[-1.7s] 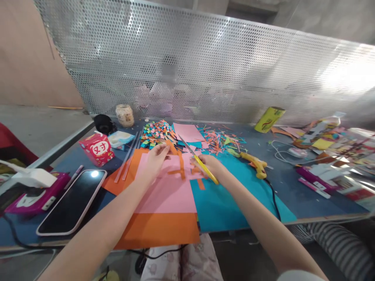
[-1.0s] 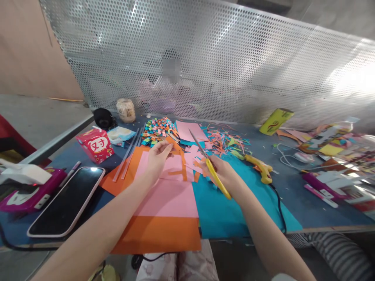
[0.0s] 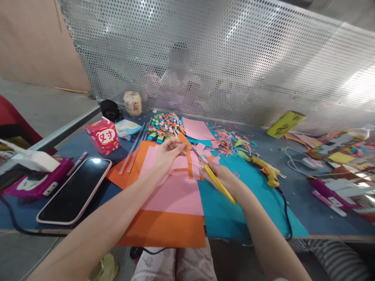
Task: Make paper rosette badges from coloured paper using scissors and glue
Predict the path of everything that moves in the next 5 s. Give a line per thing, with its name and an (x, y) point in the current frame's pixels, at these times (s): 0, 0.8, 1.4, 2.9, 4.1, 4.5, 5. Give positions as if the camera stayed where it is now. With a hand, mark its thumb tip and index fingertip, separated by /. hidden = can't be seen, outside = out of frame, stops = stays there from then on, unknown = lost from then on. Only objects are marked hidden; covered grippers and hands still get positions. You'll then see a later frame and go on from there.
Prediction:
scissors with red and yellow handles: (209, 169) (209, 169) (210, 169) (208, 171) (205, 172) (210, 166) (194, 189)
short orange paper strip: (183, 141) (184, 140) (184, 141) (187, 145) (191, 147) (186, 144) (174, 138)
left hand: (188, 144)/(181, 142) (189, 145)/(180, 143) (190, 146)/(181, 145) (191, 146)/(184, 149) (195, 150)/(187, 152) (190, 147)/(182, 147) (179, 142)/(172, 140)
right hand: (196, 170)/(208, 176) (195, 169)/(211, 178) (196, 170)/(211, 178) (200, 171)/(211, 178) (196, 171)/(203, 178) (203, 164)/(209, 174) (195, 196)/(200, 186)

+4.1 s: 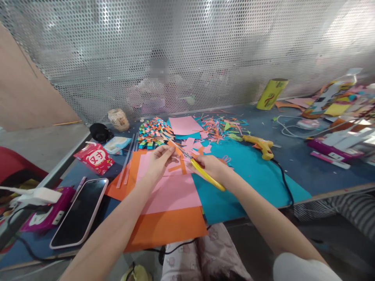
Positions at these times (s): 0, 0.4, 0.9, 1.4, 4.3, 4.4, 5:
scissors with red and yellow handles: (196, 165) (200, 158) (191, 183) (189, 186) stops
yellow hot glue gun: (260, 144) (260, 144) (260, 144) (260, 144) hidden (246, 107) (190, 136)
short orange paper strip: (173, 146) (169, 144) (157, 142) (159, 143) (168, 149) (165, 147) (162, 147)
left hand: (176, 148)/(171, 151) (172, 146)/(167, 148) (163, 144)/(158, 144) (164, 145)/(159, 146) (172, 150)/(169, 154) (169, 149)/(166, 152) (165, 146)/(161, 149)
right hand: (187, 166)/(196, 171) (192, 158)/(201, 166) (191, 190)/(195, 179) (180, 160)/(175, 162) unknown

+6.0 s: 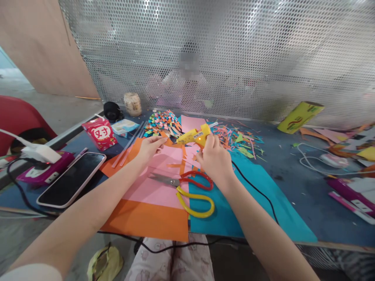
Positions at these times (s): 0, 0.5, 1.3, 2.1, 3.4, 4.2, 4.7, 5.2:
yellow hot glue gun: (197, 136) (197, 136) (197, 136) (261, 165) stops
short orange paper strip: (166, 140) (166, 140) (167, 139) (165, 136) (169, 136) (170, 136) (174, 138) (174, 138)
orange, pink and blue paper rosette: (218, 174) (218, 174) (218, 174) (218, 174) (216, 130) (194, 156) (194, 161) (194, 160)
left hand: (171, 139)/(165, 141) (171, 139)/(165, 141) (172, 139)/(165, 141) (169, 139)/(164, 140) (172, 137)/(168, 140) (175, 138)/(170, 140) (179, 142)/(173, 145) (178, 140)/(173, 144)
right hand: (203, 150)/(205, 138) (204, 150)/(206, 138) (203, 151)/(204, 140) (252, 163)/(265, 162) (219, 127)/(226, 123) (193, 153)/(200, 146) (192, 157)/(199, 148) (194, 156)/(199, 150)

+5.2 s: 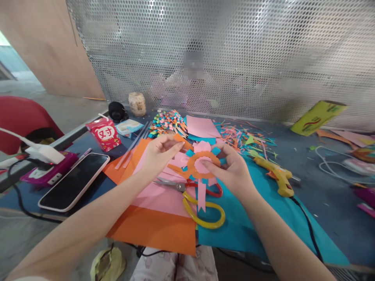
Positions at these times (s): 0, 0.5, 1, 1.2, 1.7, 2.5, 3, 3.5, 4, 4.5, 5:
short orange paper strip: (181, 140) (182, 141) (183, 142) (184, 142) (184, 142) (183, 142) (188, 140) (185, 146) (191, 155) stops
orange, pink and blue paper rosette: (203, 165) (204, 164) (205, 164) (205, 164) (205, 164) (205, 164) (205, 162) (208, 160) (210, 153) (207, 157) (206, 157)
left hand: (185, 142)/(179, 146) (187, 145)/(180, 148) (190, 146)/(181, 151) (192, 146)/(181, 152) (192, 147)/(182, 150) (189, 145)/(189, 147) (190, 149)/(187, 149) (183, 139)/(185, 141) (194, 159)/(192, 157) (197, 161)/(192, 160) (195, 156)/(191, 158)
right hand: (202, 160)/(208, 154) (201, 160)/(211, 155) (202, 160)/(210, 153) (202, 160)/(211, 154) (203, 160)/(210, 153) (203, 160)/(211, 153) (206, 159)/(217, 153) (210, 160)/(219, 160) (212, 172)/(208, 178) (206, 171)/(203, 180) (205, 171)/(202, 180)

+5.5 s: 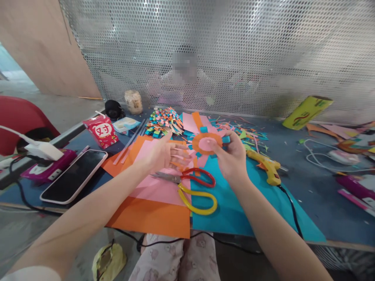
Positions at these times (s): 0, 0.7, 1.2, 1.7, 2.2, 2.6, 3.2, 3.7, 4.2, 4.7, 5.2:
yellow hot glue gun: (267, 164) (267, 164) (267, 164) (267, 164) (267, 164) (267, 164) (267, 164) (267, 164) (266, 163) (237, 142) (219, 146)
short orange paper strip: (197, 121) (184, 171) (192, 162) (194, 163) (196, 164) (196, 164) (196, 163) (194, 157) stops
orange, pink and blue paper rosette: (207, 144) (195, 151) (191, 141) (192, 142) (191, 142) (191, 142) (189, 142) (186, 137) stops
left hand: (174, 128)/(187, 151) (185, 147)/(186, 134) (183, 145)/(169, 127) (184, 145)/(169, 129) (185, 146)/(169, 128) (185, 146)/(170, 130) (184, 146)/(169, 132) (179, 142)/(166, 132) (177, 143)/(166, 130) (180, 144)/(167, 133) (176, 141)/(165, 131)
right hand: (207, 141)/(216, 139) (200, 152)/(202, 141) (189, 154)/(202, 157) (190, 155)/(200, 156) (189, 155)/(199, 153) (189, 154)/(197, 155) (190, 152)/(192, 149) (200, 145)/(202, 146) (254, 162)/(269, 167) (231, 154)/(246, 152) (220, 158)/(225, 160)

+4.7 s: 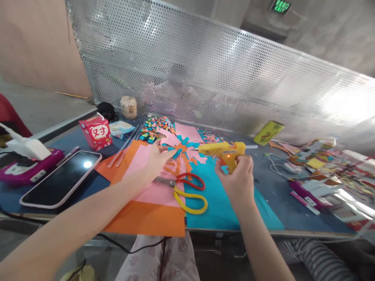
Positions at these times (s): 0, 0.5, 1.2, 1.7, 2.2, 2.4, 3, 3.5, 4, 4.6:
yellow hot glue gun: (226, 151) (211, 154) (212, 155) (210, 156) (211, 156) (221, 154) (232, 162) (239, 168) stops
short orange paper strip: (187, 163) (187, 163) (186, 162) (185, 162) (185, 161) (186, 161) (187, 154) (194, 132) (190, 146) (193, 165)
orange, pink and blue paper rosette: (181, 148) (180, 146) (180, 145) (179, 146) (178, 145) (179, 144) (179, 152) (195, 152) (196, 161) (201, 161)
left hand: (178, 150)/(165, 139) (174, 147)/(163, 137) (172, 147)/(163, 138) (173, 147)/(162, 138) (173, 146)/(161, 140) (174, 146)/(162, 141) (180, 153)/(175, 151) (176, 141)/(175, 139) (189, 167)/(193, 141) (195, 178)/(198, 162)
right hand: (220, 161)/(232, 160) (211, 164)/(215, 166) (212, 165)/(214, 168) (212, 165)/(214, 170) (212, 166)/(215, 170) (215, 164)/(226, 166) (217, 162)/(225, 151) (195, 156)/(198, 157) (195, 164)/(196, 163) (208, 164)/(203, 163)

